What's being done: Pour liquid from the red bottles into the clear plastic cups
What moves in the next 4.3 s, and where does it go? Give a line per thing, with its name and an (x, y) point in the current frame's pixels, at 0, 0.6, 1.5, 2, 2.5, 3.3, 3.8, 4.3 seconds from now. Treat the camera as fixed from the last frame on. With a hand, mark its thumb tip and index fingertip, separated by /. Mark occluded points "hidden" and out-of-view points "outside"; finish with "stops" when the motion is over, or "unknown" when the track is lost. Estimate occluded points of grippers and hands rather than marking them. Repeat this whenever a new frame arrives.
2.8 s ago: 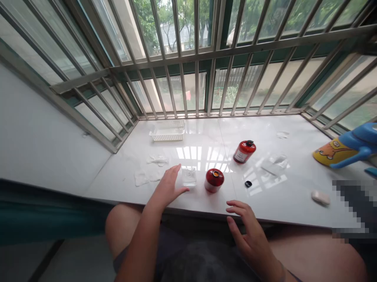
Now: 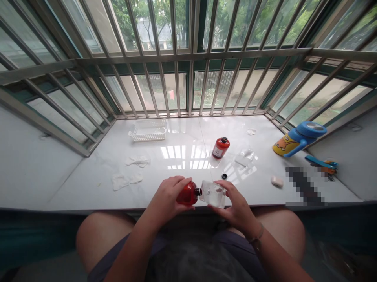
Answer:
left hand: (191, 208)/(192, 180) (196, 212)/(195, 183) (199, 216)/(196, 184) stops
right hand: (212, 204)/(216, 184) (216, 204)/(213, 184) (218, 205)/(211, 182) (218, 204)/(210, 182) (219, 204)/(210, 182) (221, 203)/(211, 182) (223, 202)/(212, 183) (224, 201)/(211, 183)

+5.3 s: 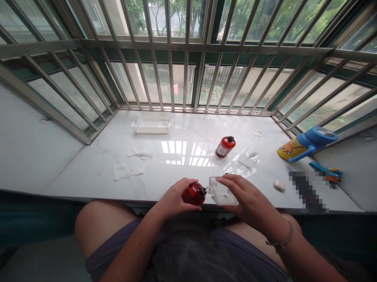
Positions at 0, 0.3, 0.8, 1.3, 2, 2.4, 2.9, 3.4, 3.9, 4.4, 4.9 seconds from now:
clear square container: (223, 191) (223, 191) (223, 191) (222, 190) (222, 189) (223, 189) (222, 188) (221, 188) (221, 187) (219, 186) (217, 186)

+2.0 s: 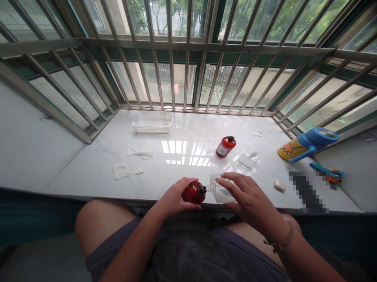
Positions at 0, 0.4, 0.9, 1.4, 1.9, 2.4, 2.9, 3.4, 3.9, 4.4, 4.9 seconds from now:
clear square container: (223, 189) (223, 188) (223, 188) (222, 187) (221, 187) (220, 186) (218, 185) (216, 184) (216, 183) stops

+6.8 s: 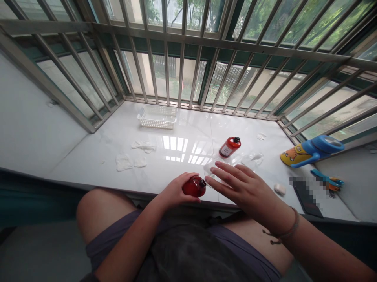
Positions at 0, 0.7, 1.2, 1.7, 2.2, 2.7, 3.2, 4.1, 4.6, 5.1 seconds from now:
clear square container: (214, 176) (215, 181) (223, 180) (227, 190) (219, 180) (218, 179) hidden hidden hidden hidden
red bottle: (194, 186) (192, 186) (196, 178) (209, 161) (206, 172) (209, 172) (207, 173) (203, 172) (204, 173) (207, 173)
black bottle cap: hidden hidden hidden (230, 175) (233, 173) (235, 172) (206, 170) (199, 168) stops
left hand: (200, 203)/(200, 175) (199, 204)/(198, 175) (199, 191)/(194, 169) (207, 172)/(201, 154) (197, 181)/(194, 161) (204, 177)/(201, 164) stops
right hand: (225, 184)/(207, 181) (221, 186)/(209, 175) (221, 188)/(232, 173) (226, 197)/(233, 182) (223, 185)/(226, 170) (233, 173)/(233, 170) (206, 175)/(201, 170) (192, 173)/(195, 171) (202, 175)/(203, 171) (203, 179)/(205, 171)

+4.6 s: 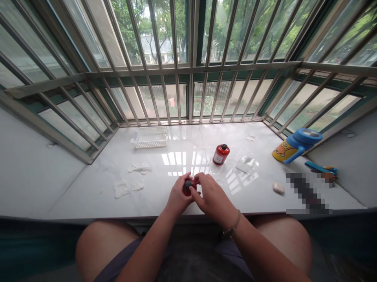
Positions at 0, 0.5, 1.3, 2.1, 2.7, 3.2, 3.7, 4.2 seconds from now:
clear square container: hidden hidden (246, 182) (246, 182) (240, 185) (205, 205) (205, 207) (202, 206)
red bottle: (188, 188) (189, 188) (226, 179) (222, 180) stops
black bottle cap: (188, 184) (189, 184) (227, 174) stops
crumpled white tissue: (140, 168) (140, 168) (140, 168) (144, 168) (149, 158) (197, 190) (208, 202) (212, 198)
left hand: (196, 192)/(191, 174) (198, 192)/(192, 175) (238, 189)/(228, 167) (144, 171)/(146, 166) (152, 159)/(148, 155) (200, 200)/(198, 187) (210, 239)/(199, 184) (209, 219)/(201, 192)
right hand: (193, 189)/(193, 185) (196, 193)/(196, 185) (248, 184)/(245, 175) (241, 183)/(250, 173) (234, 194)/(253, 174) (201, 215)/(211, 189) (202, 221)/(211, 190) (214, 205)/(219, 187)

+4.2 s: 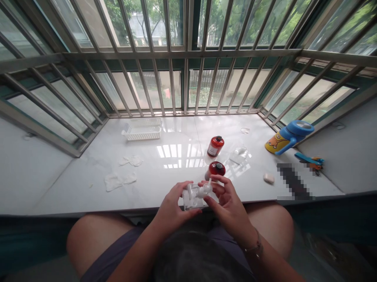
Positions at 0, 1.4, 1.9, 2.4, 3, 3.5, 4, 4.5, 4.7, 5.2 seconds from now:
clear square container: (194, 197) (197, 200) (196, 201) (194, 196) (195, 200) (204, 202) (245, 178) (246, 173) stops
crumpled white tissue: (204, 190) (209, 196) (207, 194) (207, 193) (206, 192) (214, 195) (254, 177) hidden hidden hidden
left hand: (201, 211)/(194, 184) (194, 209)/(195, 186) (197, 209)/(193, 185) (198, 207)/(189, 183) (200, 214)/(194, 184) (206, 214)/(198, 181) (218, 201)/(205, 174) (216, 169)/(211, 161) (221, 150)/(213, 139) (215, 149)/(211, 133)
right hand: (206, 197)/(212, 179) (209, 204)/(219, 186) (211, 204)/(223, 182) unknown

